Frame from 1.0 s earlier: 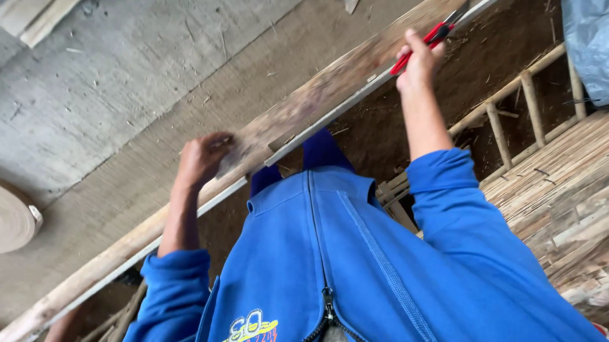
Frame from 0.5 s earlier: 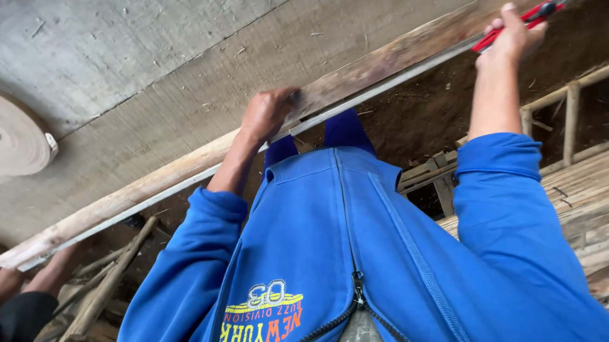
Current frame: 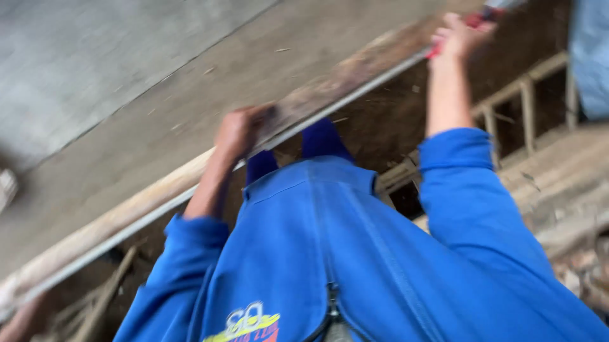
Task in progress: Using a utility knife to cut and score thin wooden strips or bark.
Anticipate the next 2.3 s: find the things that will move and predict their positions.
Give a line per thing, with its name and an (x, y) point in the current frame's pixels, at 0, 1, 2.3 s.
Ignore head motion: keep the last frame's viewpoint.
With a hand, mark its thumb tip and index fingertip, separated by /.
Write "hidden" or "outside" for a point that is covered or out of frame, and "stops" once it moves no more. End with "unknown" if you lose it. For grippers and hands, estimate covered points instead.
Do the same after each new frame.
red utility knife: (466, 27) (344, 55) (368, 12)
dark brown thin wood strip: (376, 60) (362, 69) (355, 52)
left hand: (256, 124)/(274, 107) (246, 130)/(258, 111) (253, 152)/(236, 124)
right hand: (447, 19)/(473, 21) (339, 78)/(342, 56) (354, 34)/(366, 25)

